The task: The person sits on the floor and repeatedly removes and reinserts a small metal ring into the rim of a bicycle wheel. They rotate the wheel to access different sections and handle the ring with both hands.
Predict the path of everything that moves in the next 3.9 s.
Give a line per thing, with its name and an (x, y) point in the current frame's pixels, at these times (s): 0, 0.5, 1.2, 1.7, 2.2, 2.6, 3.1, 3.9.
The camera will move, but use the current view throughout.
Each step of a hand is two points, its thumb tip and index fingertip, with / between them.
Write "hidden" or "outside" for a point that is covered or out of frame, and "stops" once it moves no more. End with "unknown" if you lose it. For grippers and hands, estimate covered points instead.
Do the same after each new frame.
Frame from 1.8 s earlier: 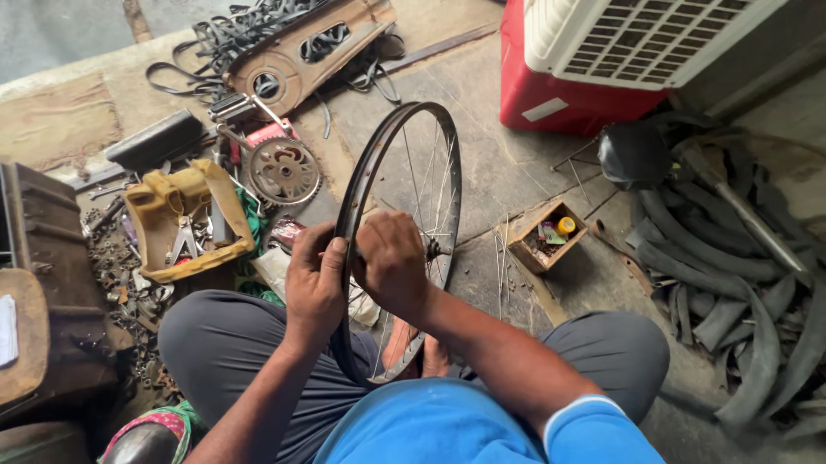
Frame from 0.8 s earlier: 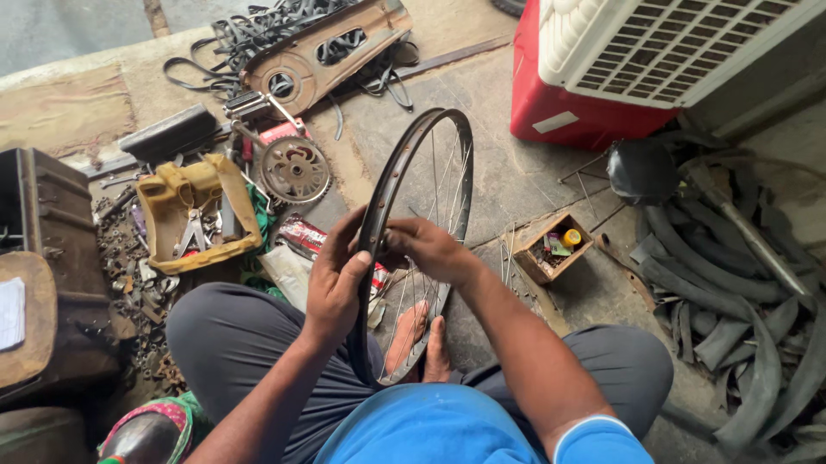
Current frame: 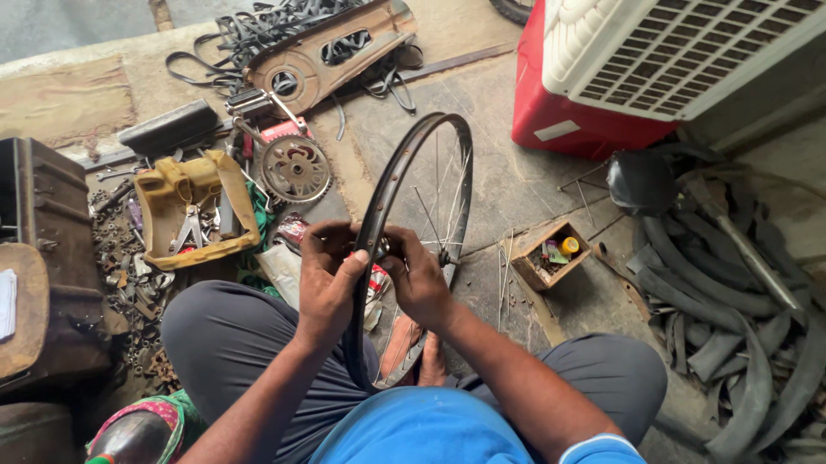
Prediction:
small metal ring (spoke key): (383, 246) (385, 245) (401, 243) (417, 213) (414, 212) stops
left hand: (361, 254)/(344, 224) (363, 258)/(349, 238) (377, 246)/(384, 226) (400, 207)/(402, 178) (397, 206)/(394, 174) (393, 204)/(391, 172) stops
right hand: (379, 259)/(382, 231) (384, 254)/(392, 221) (395, 255)/(405, 224) (422, 187)/(411, 183) (419, 191)/(417, 186) (415, 188)/(413, 184) (412, 203)/(412, 195) (414, 193)/(413, 187)

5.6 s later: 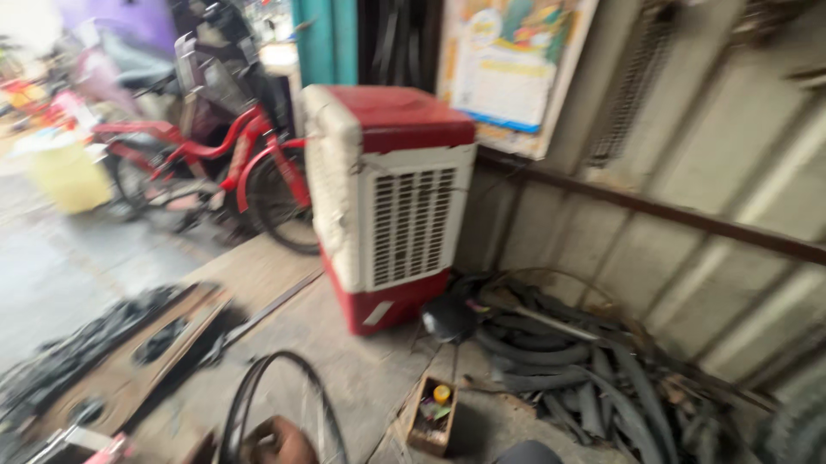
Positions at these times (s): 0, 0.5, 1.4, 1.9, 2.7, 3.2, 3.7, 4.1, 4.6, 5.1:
black spoked bicycle wheel: (281, 425) outside outside outside outside outside outside outside outside outside
small metal ring (spoke key): hidden hidden outside (272, 454) (268, 449) (367, 417) (322, 452) outside outside outside
left hand: (228, 436)/(216, 416) outside/(220, 459) outside outside/(219, 452) (231, 437)/(221, 433) outside outside/(214, 460) outside outside outside
right hand: (242, 421)/(239, 426) outside (265, 459)/(255, 461) (272, 440)/(262, 447) (274, 436)/(269, 438) (368, 412)/(370, 414) (397, 440)/(402, 433) outside outside outside

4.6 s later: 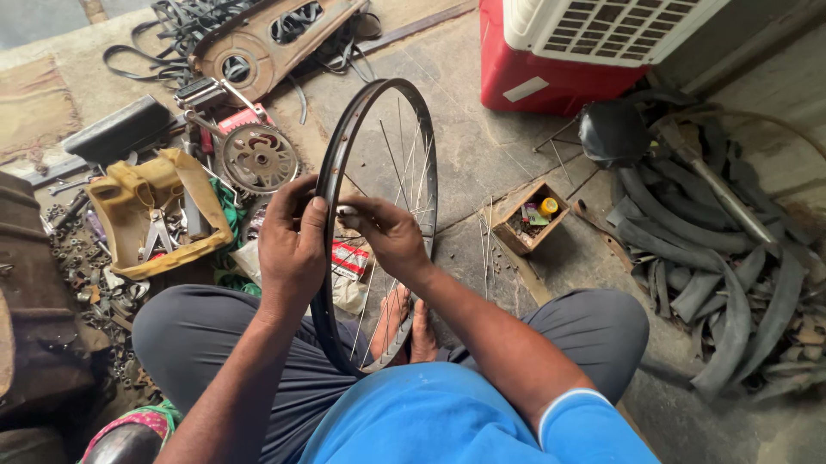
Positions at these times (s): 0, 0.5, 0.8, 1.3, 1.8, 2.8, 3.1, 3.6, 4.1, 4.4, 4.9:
small metal ring (spoke key): (346, 213) (338, 211) (327, 210) (328, 212) (362, 206) (376, 204) stops
left hand: (320, 199)/(318, 179) (319, 201)/(314, 182) (306, 200)/(309, 206) (309, 195)/(309, 199) (310, 199)/(314, 195) (293, 198)/(297, 197) (295, 198)/(299, 197) stops
right hand: (349, 219)/(340, 200) (343, 210)/(337, 194) (333, 217)/(335, 201) (330, 227)/(334, 210) (351, 229)/(365, 204) (356, 227)/(374, 205) (359, 224)/(374, 206) stops

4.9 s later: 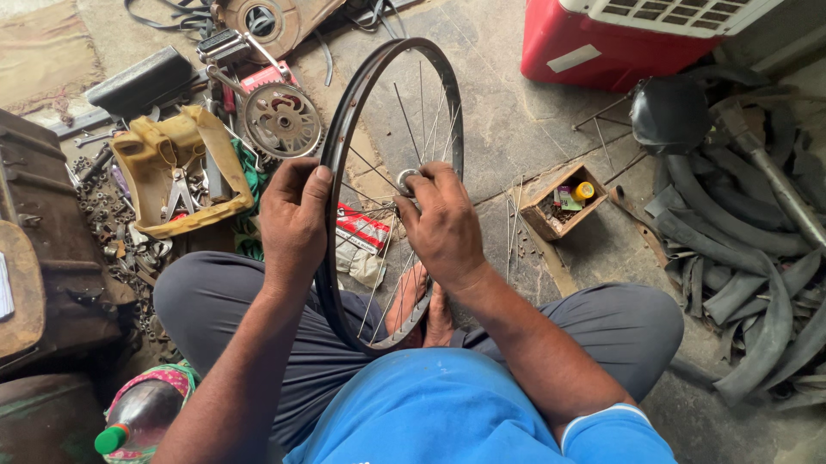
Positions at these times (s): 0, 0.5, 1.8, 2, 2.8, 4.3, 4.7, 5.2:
black spoked bicycle wheel: (388, 197) (396, 200) (398, 177) (403, 177) (400, 194) (390, 192) (396, 201) (392, 210)
small metal ring (spoke key): (408, 182) (363, 190) (344, 187) (352, 190) (349, 187) (340, 178) (349, 186) (365, 194)
left hand: (323, 169)/(328, 171) (339, 172)/(342, 174) (322, 170)/(336, 168) (331, 167)/(344, 170) (329, 168)/(350, 165) (313, 167)/(324, 164) (328, 170)/(328, 169) (338, 174)/(338, 196)
right hand: (389, 200)/(408, 181) (364, 205)/(367, 189) (531, 228)/(525, 224) (528, 238)/(520, 238) (536, 124)/(556, 111) (342, 196)/(355, 163) (350, 187)/(347, 175) (350, 170)/(348, 198)

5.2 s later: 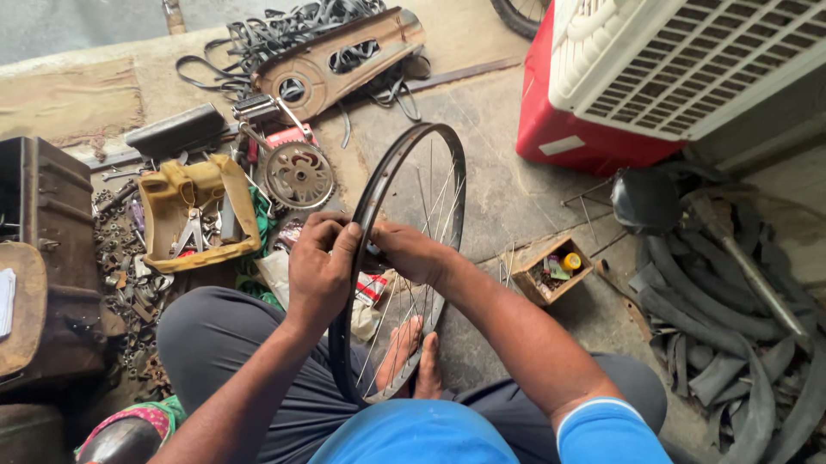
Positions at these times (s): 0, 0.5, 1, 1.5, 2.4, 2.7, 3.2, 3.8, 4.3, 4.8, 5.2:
small metal ring (spoke key): (372, 247) (381, 250) (390, 253) (391, 260) (351, 267) (357, 260) (365, 238) (379, 222) (403, 222) (425, 221) (396, 255)
left hand: (353, 228)/(350, 247) (342, 225)/(343, 220) (337, 250)/(337, 234) (326, 249)/(312, 212) (330, 255)/(333, 236) (330, 260)/(336, 246) (343, 225)/(347, 217) (358, 207)/(360, 199) (362, 209)/(363, 200) (351, 214)/(352, 212) (351, 220)/(345, 202)
right hand: (361, 225)/(356, 250) (362, 230)/(353, 223) (398, 248)/(401, 241) (396, 255)/(392, 249) (349, 280)/(355, 261) (358, 274)/(362, 258) (360, 253)/(367, 239) (363, 231)/(386, 209) (379, 207)/(369, 228) (433, 220)/(426, 217) (406, 250)/(394, 247)

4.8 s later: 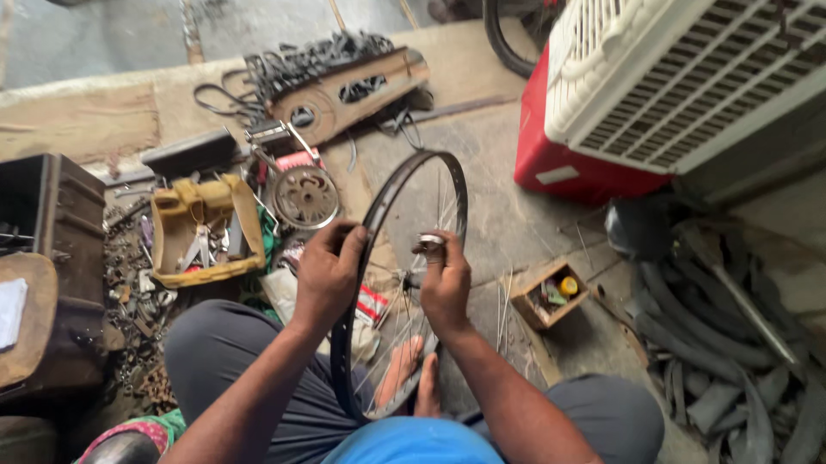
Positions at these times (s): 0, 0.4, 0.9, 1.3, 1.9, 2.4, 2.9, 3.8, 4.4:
small metal ring (spoke key): (430, 241) (400, 273) (392, 273) (384, 273) (372, 273) (385, 253) (396, 234) (461, 215) (429, 237)
left hand: (361, 232)/(361, 230) (360, 238)/(355, 221) (352, 249)/(348, 219) (353, 257)/(353, 235) (350, 272)/(352, 253) (391, 233)/(393, 218) (375, 234)/(374, 217) (379, 240)/(378, 222) (374, 201)/(368, 203)
right hand: (437, 240)/(431, 237) (411, 269)/(399, 266) (375, 257)/(371, 245) (371, 280)/(365, 246) (366, 280)/(380, 249) (399, 244)/(409, 233) (393, 229)/(377, 231) (459, 215)/(452, 216) (435, 232)/(425, 233)

